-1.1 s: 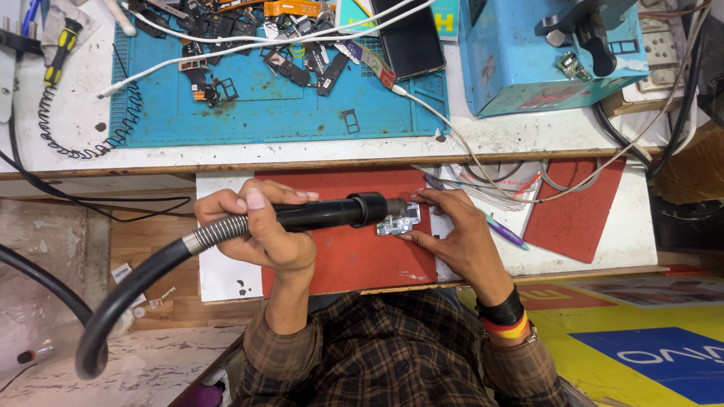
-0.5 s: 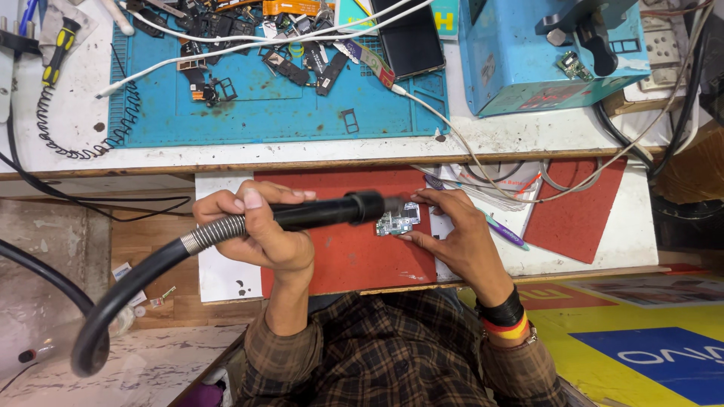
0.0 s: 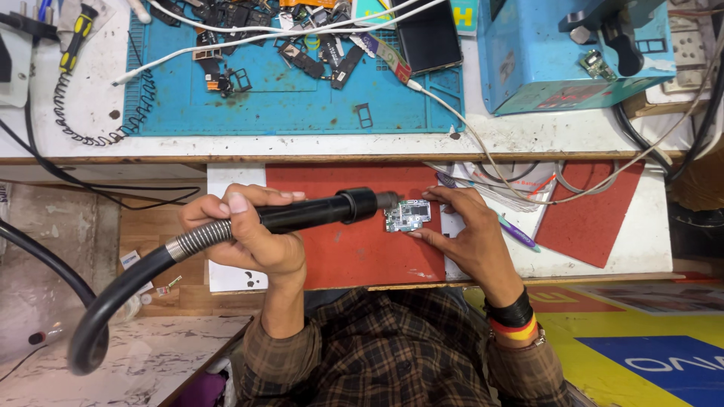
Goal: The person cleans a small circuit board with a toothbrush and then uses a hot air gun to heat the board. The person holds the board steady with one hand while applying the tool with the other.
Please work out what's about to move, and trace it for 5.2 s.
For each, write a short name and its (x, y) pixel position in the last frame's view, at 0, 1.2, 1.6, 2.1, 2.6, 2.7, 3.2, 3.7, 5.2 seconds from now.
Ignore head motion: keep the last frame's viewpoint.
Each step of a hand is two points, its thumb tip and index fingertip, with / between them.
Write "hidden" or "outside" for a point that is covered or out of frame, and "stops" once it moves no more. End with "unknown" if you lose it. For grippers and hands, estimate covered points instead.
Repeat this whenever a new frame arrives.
black hot air gun with hose: (299, 215) (293, 215) (301, 217) (312, 216) (321, 215) (323, 214) (301, 218) (290, 222) (300, 217)
left hand: (235, 193)/(222, 201) (234, 186)/(222, 192) (244, 187)/(231, 193) (258, 183)/(244, 189) (269, 184)/(254, 189) (271, 185)/(255, 190) (243, 188)/(232, 194) (225, 191)/(214, 198) (241, 189)/(228, 194)

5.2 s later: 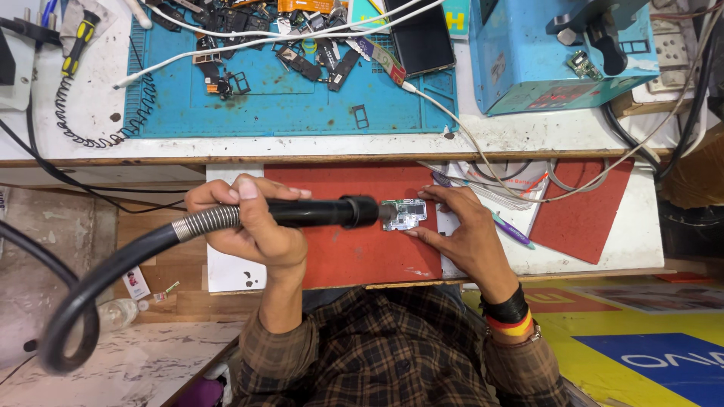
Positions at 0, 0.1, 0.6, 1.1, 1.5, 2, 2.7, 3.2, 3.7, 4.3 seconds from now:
black hot air gun with hose: (301, 213) (301, 208) (304, 209) (310, 212) (314, 207) (319, 213) (309, 209) (296, 208) (292, 215) (299, 213)
left hand: (243, 184)/(231, 190) (244, 185)/(231, 190) (247, 183)/(233, 189) (256, 184)/(241, 191) (260, 184)/(246, 191) (266, 183)/(251, 189) (255, 184)/(241, 192) (236, 185)/(223, 192) (232, 187)/(219, 194) (240, 184)/(226, 189)

